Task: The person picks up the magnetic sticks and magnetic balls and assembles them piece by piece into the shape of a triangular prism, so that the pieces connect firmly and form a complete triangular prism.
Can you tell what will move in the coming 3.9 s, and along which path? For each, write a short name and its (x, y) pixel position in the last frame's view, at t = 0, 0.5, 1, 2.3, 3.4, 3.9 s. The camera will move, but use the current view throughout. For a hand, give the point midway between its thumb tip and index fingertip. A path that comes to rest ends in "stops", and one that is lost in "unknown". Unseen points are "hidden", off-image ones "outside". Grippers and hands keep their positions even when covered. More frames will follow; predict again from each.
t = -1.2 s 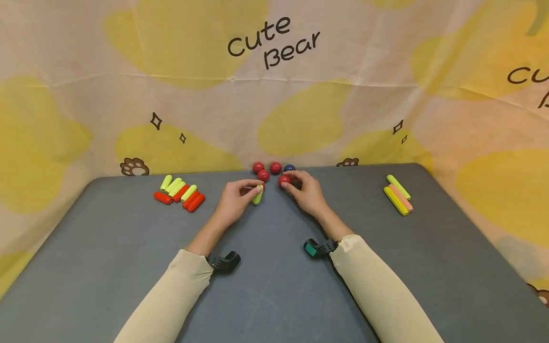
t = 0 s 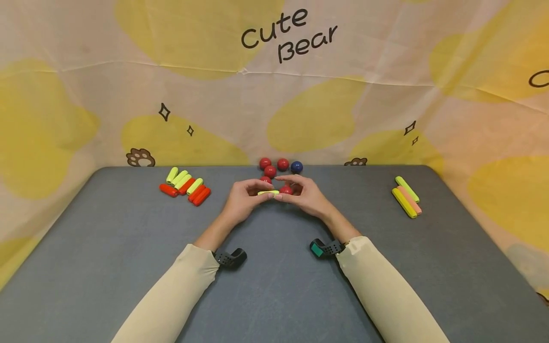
red magnetic ball: (287, 191) (288, 193) (295, 186) (297, 190) (300, 205) (300, 204)
short neon yellow magnetic stick: (269, 192) (270, 192) (277, 183) (281, 186) (287, 190) (287, 189)
left hand: (270, 191) (261, 182) (263, 179) (264, 176) (204, 187) (206, 193)

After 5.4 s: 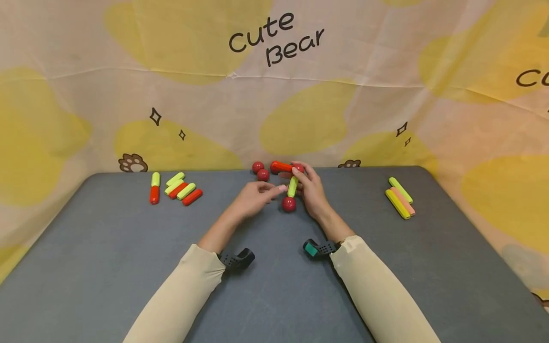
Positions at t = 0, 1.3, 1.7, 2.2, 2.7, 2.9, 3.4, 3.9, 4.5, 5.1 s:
red magnetic ball: (289, 204) (276, 199) (276, 200) (275, 200) (277, 203) stops
red magnetic ball: (298, 169) (307, 193) (306, 195) (306, 194) hidden hidden hidden hidden hidden hidden
short neon yellow magnetic stick: (293, 187) (292, 196) (292, 197) stops
short red magnetic stick: (283, 167) (303, 176) (302, 179) stops
short neon yellow magnetic stick: (186, 191) (186, 191) (186, 191) (186, 191) (186, 191) (186, 191) (186, 191) (186, 191) (192, 187) (217, 178)
left hand: (276, 186) (282, 165) (291, 166) (292, 164) (291, 167) (289, 168) (226, 181) (188, 186) (189, 185) (218, 171)
right hand: (288, 166) (297, 181) stops

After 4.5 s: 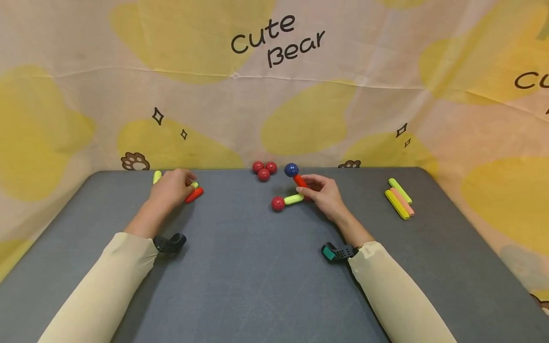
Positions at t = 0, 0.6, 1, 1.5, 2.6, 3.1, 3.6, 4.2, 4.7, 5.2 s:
red magnetic ball: (278, 204) (278, 204) (270, 206) (272, 210) (269, 209) (265, 216) (269, 217) (273, 216) (276, 210) (277, 210)
red magnetic ball: hidden hidden (301, 196) (302, 201) hidden (294, 200) (285, 191) (274, 188) (269, 184) (265, 185)
short neon yellow magnetic stick: (293, 199) (293, 200) (286, 200) (287, 204) (284, 204) (279, 207) (278, 202) (274, 201) (271, 195) (270, 196)
short red magnetic stick: (299, 181) (300, 182) (297, 179) (294, 184) (291, 188) (281, 191) (268, 193) (261, 194) (257, 192) (255, 195)
blue magnetic ball: (291, 170) (291, 170) (292, 165) (287, 170) (280, 174) (266, 180) (251, 192) (244, 198) (243, 202) (242, 206)
short neon yellow magnetic stick: (194, 185) (219, 177) (265, 179) (273, 192) (273, 190) (264, 196) (259, 204) stops
left hand: (191, 183) (219, 170) (262, 175) (271, 186) (272, 194) (266, 188) (250, 191) (242, 197) (228, 189) (202, 192)
right hand: (295, 184) (296, 184) (290, 182) (288, 187) (284, 191) (278, 199) (283, 191) (271, 205) stops

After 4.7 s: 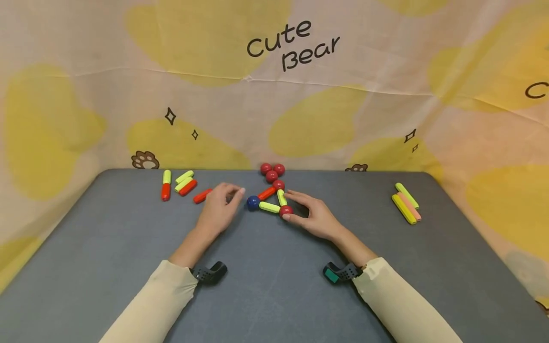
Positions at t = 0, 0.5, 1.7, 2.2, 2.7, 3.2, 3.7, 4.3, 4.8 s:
blue magnetic ball: (253, 203) (252, 207) (251, 214) stops
short red magnetic stick: (202, 196) (208, 194) (269, 176) stops
short red magnetic stick: (188, 188) (188, 188) (188, 188) (188, 188) (188, 188) (192, 187) (196, 187) (227, 185) (250, 197)
left hand: (238, 190) (211, 192) (267, 174) (271, 178) (244, 177) (196, 177) (195, 187) (226, 184) (250, 196)

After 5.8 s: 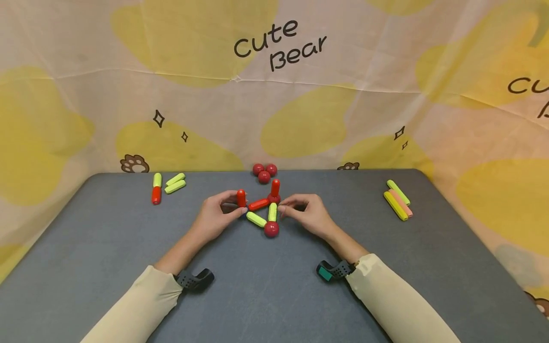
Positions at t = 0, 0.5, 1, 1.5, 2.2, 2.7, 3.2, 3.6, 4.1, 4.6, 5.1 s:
red magnetic ball: (271, 229) (262, 241) (253, 236) (254, 227) stops
red magnetic ball: (274, 199) (282, 212) (287, 218) stops
short neon yellow magnetic stick: (273, 212) (271, 225) (269, 227) (270, 222) stops
short red magnetic stick: (259, 204) (264, 211) (271, 212) (278, 209) stops
blue magnetic ball: (245, 213) (248, 210) (256, 205) (260, 201) stops
short red magnetic stick: (275, 189) (283, 201) (289, 209) stops
short red magnetic stick: (242, 199) (246, 200) (257, 192) (261, 190) stops
short red magnetic stick: (156, 195) (156, 195) (156, 195) (157, 194) (158, 193) (159, 194) (159, 194) (160, 194) (168, 179) (236, 194) (252, 212)
left hand: (242, 203) (243, 206) (242, 206) (186, 186) (160, 192) (161, 193) (159, 193) (158, 192) (168, 179) (240, 197) (256, 214)

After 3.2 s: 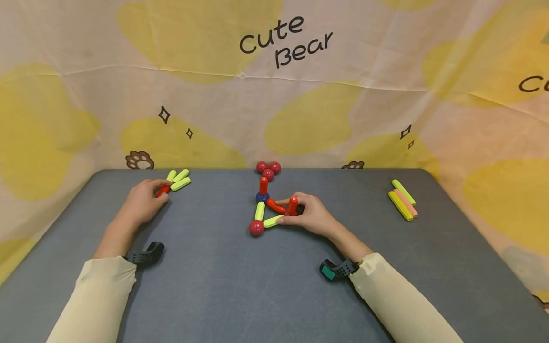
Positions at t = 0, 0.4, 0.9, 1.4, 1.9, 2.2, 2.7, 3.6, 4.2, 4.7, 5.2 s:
short red magnetic stick: (163, 191) (164, 190) (172, 175) (240, 191) (256, 210) (258, 212) (259, 206) stops
red magnetic ball: (269, 174) (269, 174) (269, 174) (269, 174) (269, 174) (269, 174) (269, 174) (272, 163) (282, 169) stops
left hand: (164, 189) (162, 189) (172, 176) (244, 194) (260, 212) (261, 216) (259, 184) (275, 164) (277, 163) (266, 174) (262, 174)

